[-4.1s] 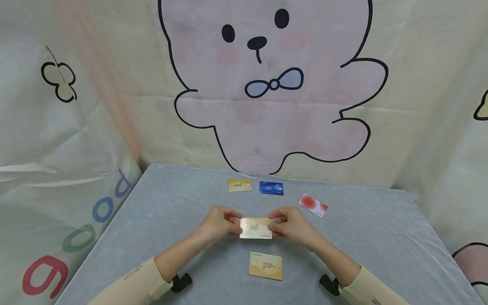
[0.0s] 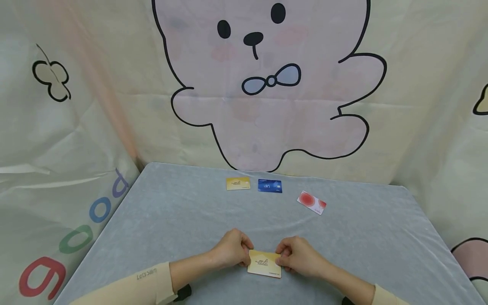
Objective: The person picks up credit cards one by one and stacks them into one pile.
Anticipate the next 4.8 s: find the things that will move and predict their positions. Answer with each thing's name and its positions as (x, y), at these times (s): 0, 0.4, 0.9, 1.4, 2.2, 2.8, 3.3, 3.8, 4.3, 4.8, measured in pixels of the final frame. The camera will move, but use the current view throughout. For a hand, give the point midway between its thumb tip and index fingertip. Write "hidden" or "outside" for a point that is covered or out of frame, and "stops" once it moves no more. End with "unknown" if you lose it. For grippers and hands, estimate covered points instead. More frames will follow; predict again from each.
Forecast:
left hand: (254, 261) (256, 241) (266, 222) (277, 211) (292, 200) (300, 202) (304, 202) (304, 198) stops
right hand: (279, 263) (289, 248) (304, 231) (317, 219) (327, 208) (327, 205) (327, 209) stops

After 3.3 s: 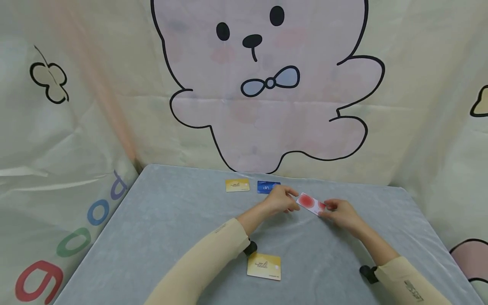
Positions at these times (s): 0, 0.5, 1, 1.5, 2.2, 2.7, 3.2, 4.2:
pink and white credit card: (311, 203) (311, 203) (310, 204) (309, 204) (309, 204) (306, 203) (304, 205) (296, 213)
left hand: (303, 204) (303, 199) (301, 201) (300, 201) (302, 201) (299, 199) (297, 202) (288, 207)
right hand: (326, 210) (325, 211) (323, 210) (324, 210) (325, 207) (320, 206) (319, 206) (311, 212)

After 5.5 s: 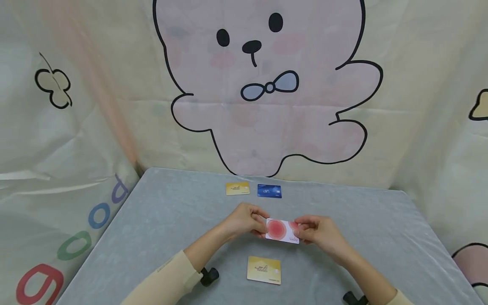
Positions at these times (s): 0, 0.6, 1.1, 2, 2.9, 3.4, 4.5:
pink and white credit card: (282, 231) (277, 237) (273, 245) (265, 259) (263, 267) stops
left hand: (274, 226) (267, 234) (264, 241) (257, 256) (254, 264) stops
right hand: (298, 229) (292, 236) (288, 243) (280, 258) (277, 267) stops

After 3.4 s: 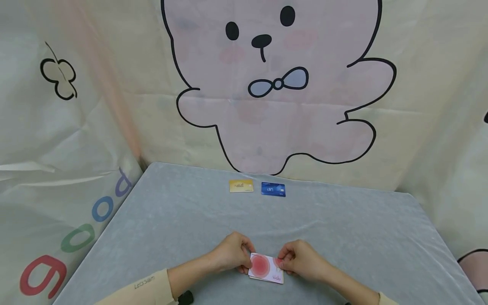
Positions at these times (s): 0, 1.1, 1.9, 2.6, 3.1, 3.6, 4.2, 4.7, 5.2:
left hand: (257, 265) (257, 266) (257, 265) (245, 238) (229, 210) (227, 195) (227, 184) (231, 182) (232, 183)
right hand: (282, 268) (283, 268) (282, 262) (280, 229) (277, 210) (268, 195) (261, 187) (257, 182) (257, 183)

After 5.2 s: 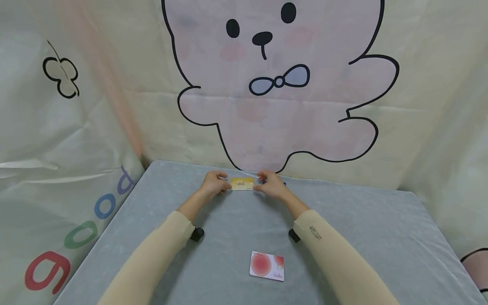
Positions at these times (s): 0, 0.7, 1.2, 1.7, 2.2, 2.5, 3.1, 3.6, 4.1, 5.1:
yellow credit card: (242, 184) (243, 184) (243, 183) (243, 182) (245, 183) (249, 184) (254, 191) (258, 197) (261, 203) (265, 215)
left hand: (233, 182) (235, 183) (236, 183) (235, 183) (238, 184) (241, 185) (246, 193) (249, 199) (251, 204) (254, 215)
right hand: (258, 181) (257, 184) (256, 183) (256, 184) (259, 181) (261, 181) (268, 188) (272, 194) (275, 201) (280, 214)

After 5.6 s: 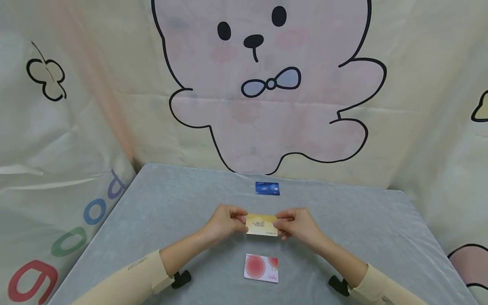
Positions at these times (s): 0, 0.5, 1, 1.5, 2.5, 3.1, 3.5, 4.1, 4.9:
yellow credit card: (262, 225) (261, 234) (262, 241) (261, 249) (261, 260) (262, 265) stops
left hand: (252, 224) (252, 231) (252, 239) (252, 247) (253, 259) (254, 263) stops
right hand: (278, 222) (278, 231) (277, 239) (277, 247) (275, 259) (277, 268) stops

